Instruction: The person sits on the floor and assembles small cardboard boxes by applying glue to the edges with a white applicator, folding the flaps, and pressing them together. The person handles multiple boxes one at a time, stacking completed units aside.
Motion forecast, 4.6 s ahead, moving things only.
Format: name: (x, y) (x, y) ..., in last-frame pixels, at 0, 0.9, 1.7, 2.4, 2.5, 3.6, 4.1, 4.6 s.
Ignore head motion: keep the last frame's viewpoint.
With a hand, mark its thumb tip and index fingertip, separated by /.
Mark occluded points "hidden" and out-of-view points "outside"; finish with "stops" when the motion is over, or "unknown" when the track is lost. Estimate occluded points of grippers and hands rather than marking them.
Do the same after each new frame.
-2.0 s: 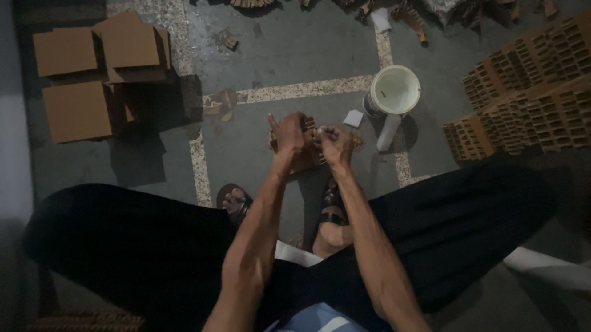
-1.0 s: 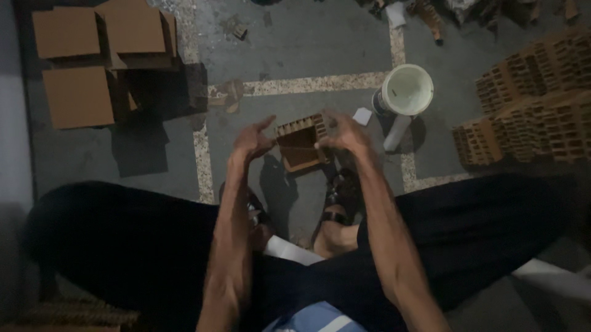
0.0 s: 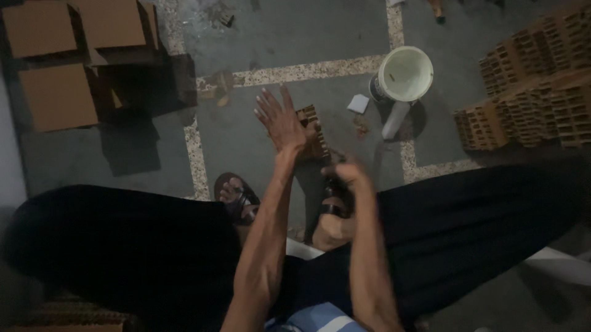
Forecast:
folded cardboard corner box: (305, 134) (290, 112) (295, 165) (290, 170) (290, 169) (284, 161) (287, 165) (287, 166)
thin yellow rubber band: hidden hidden (307, 162) (308, 165) (307, 165) (295, 156) (298, 160) (298, 162)
left hand: (317, 123)/(278, 88) (282, 126)/(282, 124) (269, 149)/(271, 138) (273, 153)/(268, 142) (273, 153)/(267, 144) (258, 149)/(259, 139) (262, 151)/(265, 140) (262, 151)/(266, 141)
right hand: (325, 172)/(330, 150) (288, 150)/(288, 138) (422, 161)/(382, 85) (397, 173)/(365, 91) (396, 175)/(364, 92) (383, 197)/(379, 98) (292, 213)/(321, 148) (295, 207)/(321, 151)

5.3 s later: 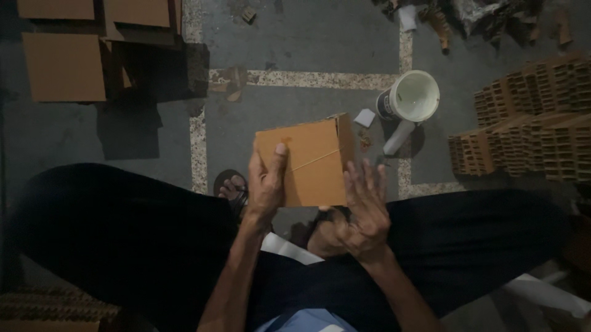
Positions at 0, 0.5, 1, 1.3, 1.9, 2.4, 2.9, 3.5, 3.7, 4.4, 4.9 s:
folded cardboard corner box: (304, 161) (315, 171) (315, 168) (319, 172) (321, 173) (316, 168) (313, 166) (304, 158) (300, 153) (298, 152) (307, 163)
thin yellow rubber band: (315, 160) (328, 170) (332, 167) (335, 172) (337, 173) (329, 166) (326, 164) (316, 156) (309, 152) (308, 151) (318, 162)
left hand: (279, 146)/(281, 135) (293, 154)/(293, 144) (297, 155)/(293, 144) (302, 157)/(298, 147) (304, 156)/(298, 146) (298, 153)/(296, 144) (293, 150)/(291, 138) (284, 145)/(283, 134) (275, 143)/(275, 133) (271, 145)/(273, 134) (281, 151)/(281, 139)
right hand: (332, 206)/(347, 170) (345, 213)/(392, 138) (346, 211)/(384, 137) (351, 210)/(388, 138) (357, 211)/(386, 138) (349, 217)/(388, 147) (339, 219)/(375, 151) (337, 220)/(370, 155) (338, 223)/(370, 159) (339, 224)/(375, 168) (365, 211)/(391, 152)

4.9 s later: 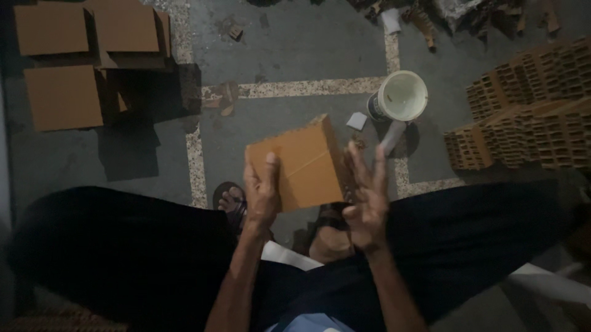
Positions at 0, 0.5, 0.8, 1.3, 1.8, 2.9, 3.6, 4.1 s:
folded cardboard corner box: (297, 166) (303, 170) (309, 175) (314, 178) (311, 178) (300, 169) (297, 167) (293, 163)
thin yellow rubber band: (307, 164) (317, 169) (324, 174) (331, 178) (327, 177) (314, 167) (308, 166) (306, 163)
left hand: (270, 157)/(270, 145) (283, 161)/(281, 152) (290, 163)/(287, 154) (295, 167)/(288, 156) (294, 167)/(286, 154) (279, 158)/(277, 149) (273, 155)/(273, 145) (269, 154)/(268, 141)
right hand: (353, 209)/(378, 150) (330, 210)/(364, 144) (353, 197)/(377, 135) (369, 197)/(389, 134) (365, 193)/(380, 139) (331, 209)/(363, 150) (327, 220)/(365, 163) (331, 222)/(367, 169)

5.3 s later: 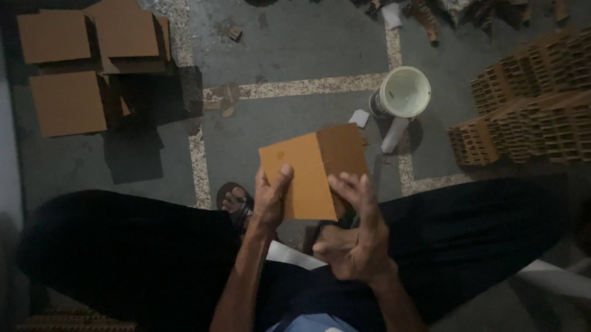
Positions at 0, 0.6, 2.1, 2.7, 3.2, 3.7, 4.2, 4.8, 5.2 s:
folded cardboard corner box: (312, 172) (311, 171) (314, 179) (314, 180) (316, 182) (316, 181) (318, 181) (319, 185) (311, 172)
thin yellow rubber band: (314, 178) hidden (326, 181) (323, 183) (331, 184) (329, 183) (333, 182) (335, 184) (323, 181)
left hand: (288, 168)/(297, 160) (282, 168)/(292, 162) (302, 175)/(303, 162) (300, 175)/(303, 163) (302, 176)/(299, 161) (304, 175)/(301, 160) (303, 174)/(300, 160) (306, 173)/(300, 159) (293, 165)/(290, 151)
right hand: (313, 245)/(364, 177) (327, 256)/(370, 176) (368, 218)/(384, 145) (362, 218)/(382, 142) (358, 216)/(384, 142) (366, 217)/(385, 139) (364, 214)/(384, 139) (368, 210)/(386, 135) (356, 236)/(376, 169)

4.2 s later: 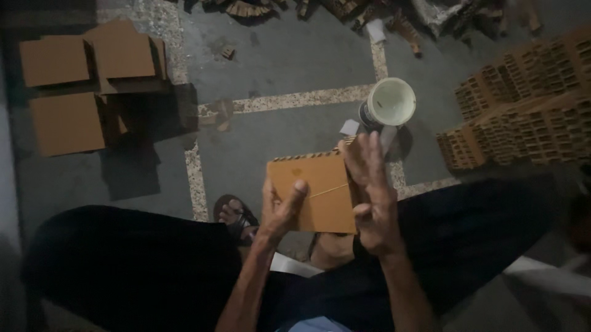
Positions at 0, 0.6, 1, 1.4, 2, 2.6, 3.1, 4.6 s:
folded cardboard corner box: (313, 189) (315, 193) (306, 180) (302, 175) (300, 170) (303, 168) (303, 158) (295, 181)
thin yellow rubber band: (329, 191) (330, 193) (318, 190) (310, 190) (303, 188) (296, 186) hidden hidden
left hand: (299, 183)/(296, 170) (301, 182)/(296, 169) (289, 175)/(286, 161) (277, 172)/(276, 157) (268, 171)/(272, 161) (257, 170)/(275, 157) (272, 172)/(276, 163) (286, 178)/(276, 164)
right hand: (357, 219)/(374, 148) (360, 215)/(377, 143) (350, 241)/(368, 176) (360, 261)/(371, 198) (360, 248)/(380, 194) (384, 199)/(389, 161) (303, 218)/(347, 174) (309, 174)/(311, 155)

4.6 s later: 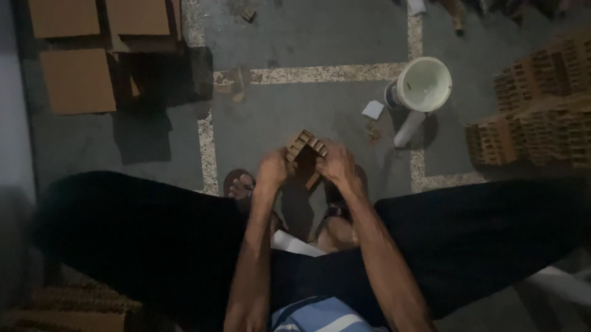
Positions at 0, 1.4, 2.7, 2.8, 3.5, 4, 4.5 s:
folded cardboard corner box: (305, 163) (322, 149) hidden hidden hidden hidden hidden
white glue applicator: (409, 129) (409, 129) (408, 124) (410, 122) (444, 112) (439, 72) (435, 71)
three-panel cardboard box blank: (100, 43) (100, 43) (105, 26) (112, 18) (120, 19) (282, 68) (319, 81)
left hand: (295, 160)/(285, 145) (274, 127)/(258, 115) (157, 57)/(93, 47) (159, 60)/(95, 50) (197, 73)/(135, 57) (276, 125)/(222, 118) (298, 123)/(259, 99)
right hand: (319, 158)/(323, 137) (345, 153)/(356, 155) (414, 128)/(399, 126) (418, 127)/(406, 124) (449, 116)/(440, 116) (430, 78)/(440, 79) (427, 82)/(440, 79)

